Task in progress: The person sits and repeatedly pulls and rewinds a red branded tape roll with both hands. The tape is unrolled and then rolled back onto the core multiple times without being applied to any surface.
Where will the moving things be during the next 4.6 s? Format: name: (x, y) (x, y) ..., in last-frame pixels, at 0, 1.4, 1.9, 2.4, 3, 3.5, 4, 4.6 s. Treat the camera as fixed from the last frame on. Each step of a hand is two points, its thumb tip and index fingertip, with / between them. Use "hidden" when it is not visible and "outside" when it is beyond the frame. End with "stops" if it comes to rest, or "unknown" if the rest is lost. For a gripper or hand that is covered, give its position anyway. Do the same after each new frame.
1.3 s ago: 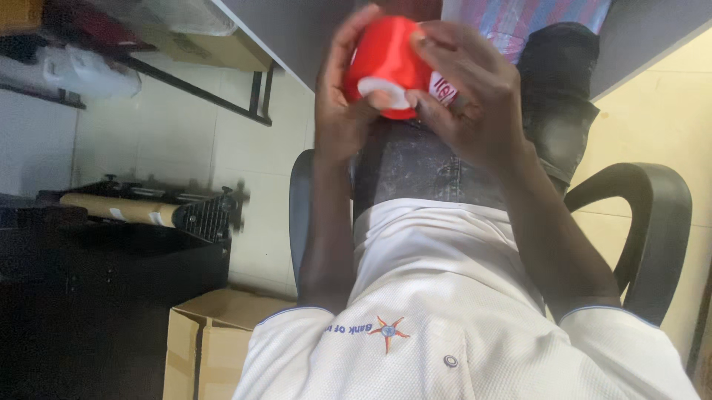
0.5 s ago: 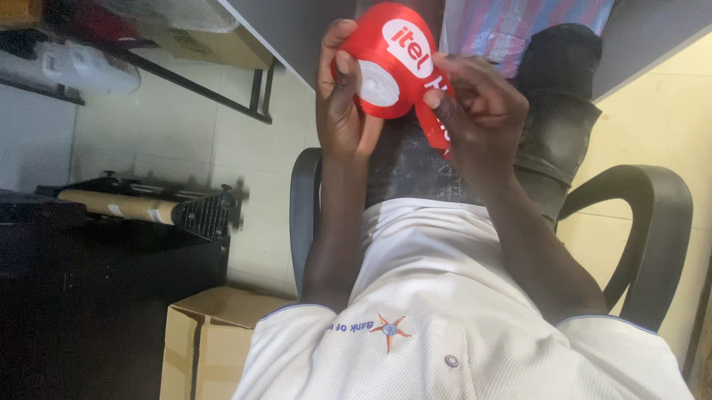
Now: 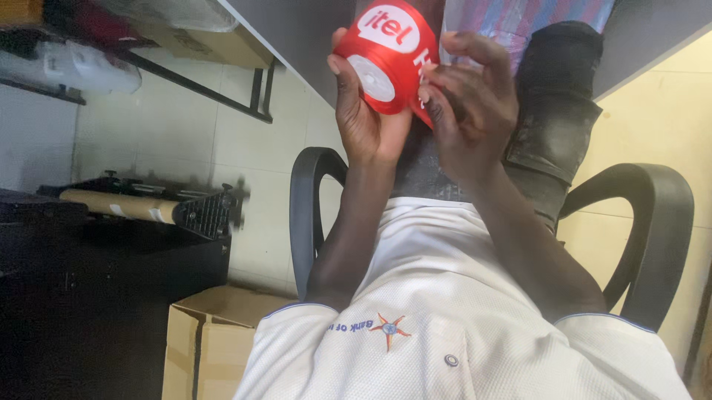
red itel Home ribbon roll: (384, 57) (354, 56) (350, 55) (383, 45) (375, 44) (396, 66) (399, 50) (396, 63)
left hand: (332, 62)/(342, 31) (335, 82)/(317, 18) (344, 76)/(319, 16) (370, 62)/(342, 10) (351, 61)/(334, 9) (389, 83)/(380, 24) (376, 69)/(360, 24) (370, 72)/(365, 30)
right hand: (429, 82)/(431, 65) (398, 110)/(408, 21) (377, 109)/(401, 39) (406, 85)/(431, 30) (396, 99)/(426, 38) (415, 83)/(431, 40) (418, 89)/(448, 47) (403, 98)/(436, 51)

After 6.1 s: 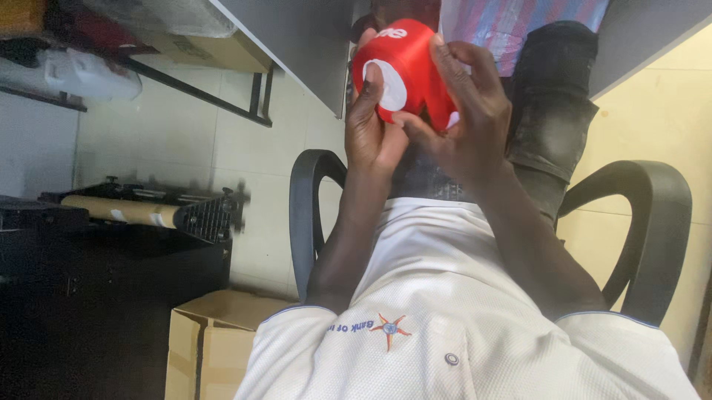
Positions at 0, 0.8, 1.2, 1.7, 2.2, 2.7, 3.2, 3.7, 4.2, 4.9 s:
red itel Home ribbon roll: (398, 70) (376, 76) (374, 62) (375, 63) (335, 59) (355, 49) (375, 61) (367, 50) (333, 55) (335, 49)
left hand: (370, 71)/(370, 34) (348, 79)/(353, 32) (339, 73)/(339, 21) (369, 89)/(369, 37) (312, 88)/(301, 29) (331, 66)/(307, 5) (364, 84)/(358, 30) (345, 66)/(323, 14) (318, 65)/(287, 12) (321, 61)/(286, 13)
right hand: (399, 114)/(439, 43) (414, 109)/(423, 75) (406, 99)/(421, 68) (405, 109)/(425, 53) (401, 112)/(420, 42) (378, 112)/(413, 50) (398, 116)/(428, 49) (396, 91)/(427, 26) (368, 128)/(395, 52) (376, 109)/(396, 57)

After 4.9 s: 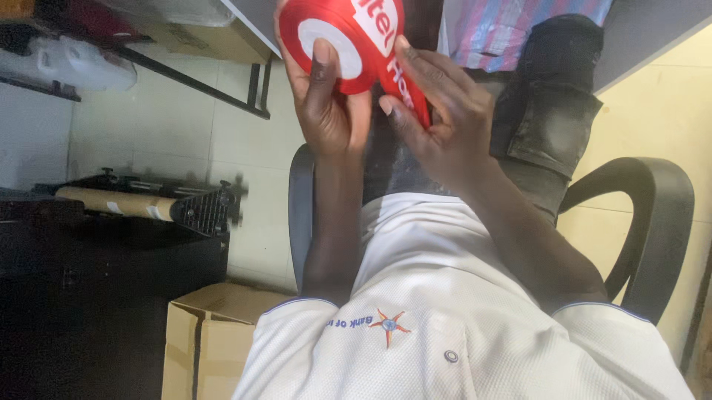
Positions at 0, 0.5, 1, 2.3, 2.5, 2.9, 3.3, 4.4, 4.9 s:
red itel Home ribbon roll: (339, 38) (374, 51) (337, 74) (374, 64) (380, 62) (404, 76) (394, 59) (299, 103) (387, 101)
left hand: (325, 50)/outside (389, 76)/(356, 5) (337, 98)/(308, 18) (378, 100)/(340, 46) (383, 96)/(340, 47) (403, 99)/(395, 30) (382, 90)/(364, 31) (282, 136)/(279, 68) (391, 125)/(407, 69)
right hand: (381, 101)/(403, 47) (415, 78)/(417, 36) (457, 70)/(450, 63) (413, 116)/(428, 66) (416, 108)/(436, 66) (429, 90)/(429, 65) (412, 106)/(447, 45) (518, 87)/(505, 72) (429, 125)/(442, 78)

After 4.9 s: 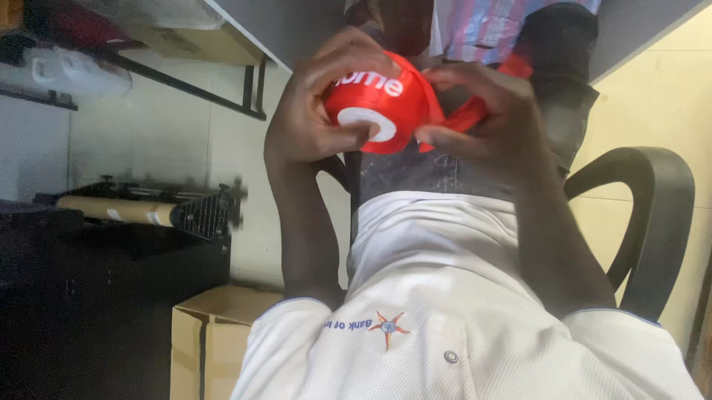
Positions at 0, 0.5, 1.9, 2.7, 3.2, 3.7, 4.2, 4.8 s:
red itel Home ribbon roll: (376, 101) (305, 73) (357, 38) (406, 49) (403, 47) (413, 53) (402, 62) (395, 73)
left hand: (379, 126)/(395, 68) (313, 106)/(307, 43) (350, 54)/outside (404, 69)/(371, 6) (360, 50)/outside (403, 73)/(385, 6) (396, 75)/(373, 4) (392, 74)/(390, 25)
right hand: (420, 123)/(432, 76) (460, 120)/(430, 104) (403, 76)/(404, 77) (427, 66)/(455, 20) (416, 64)/(440, 12) (427, 60)/(443, 9) (419, 83)/(431, 35) (413, 80)/(423, 39)

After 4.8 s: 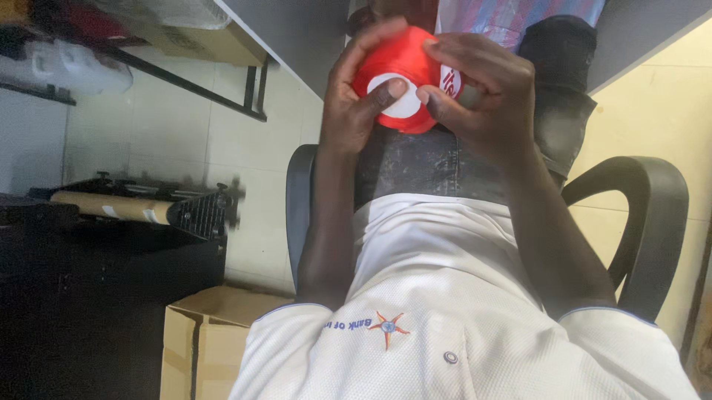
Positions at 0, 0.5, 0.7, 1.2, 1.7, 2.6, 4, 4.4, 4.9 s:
red itel Home ribbon roll: (402, 78) (385, 60) (379, 62) (385, 65) (368, 63) (400, 73) (404, 70) (391, 86) (380, 86)
left hand: (399, 79)/(399, 32) (334, 71)/(347, 16) (328, 67)/(339, 18) (383, 78)/(380, 29) (337, 57)/(344, 19) (363, 52)/(380, 25) (401, 96)/(393, 20) (364, 114)/(370, 57) (345, 116)/(348, 54)
right hand: (419, 85)/(430, 46) (395, 99)/(420, 43) (399, 94)/(415, 39) (411, 85)/(417, 52) (438, 90)/(435, 77) (435, 119)/(437, 112) (417, 102)/(448, 85) (462, 102)/(458, 93) (419, 111)/(425, 123)

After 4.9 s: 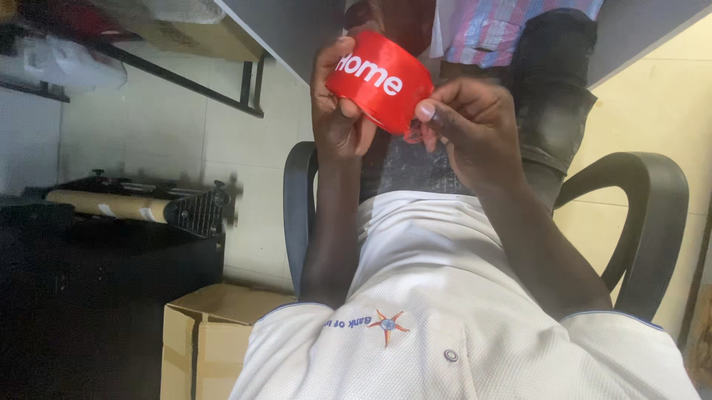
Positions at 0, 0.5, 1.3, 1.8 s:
red itel Home ribbon roll: (379, 81) (395, 79) (409, 62) (456, 53)
left hand: (344, 112)/(347, 48) (344, 85)/(363, 42) (380, 79)/(378, 30) (431, 91)/(409, 21)
right hand: (419, 107)/(425, 119) (412, 107)/(444, 115) (437, 105)/(474, 18) (473, 74)/(497, 10)

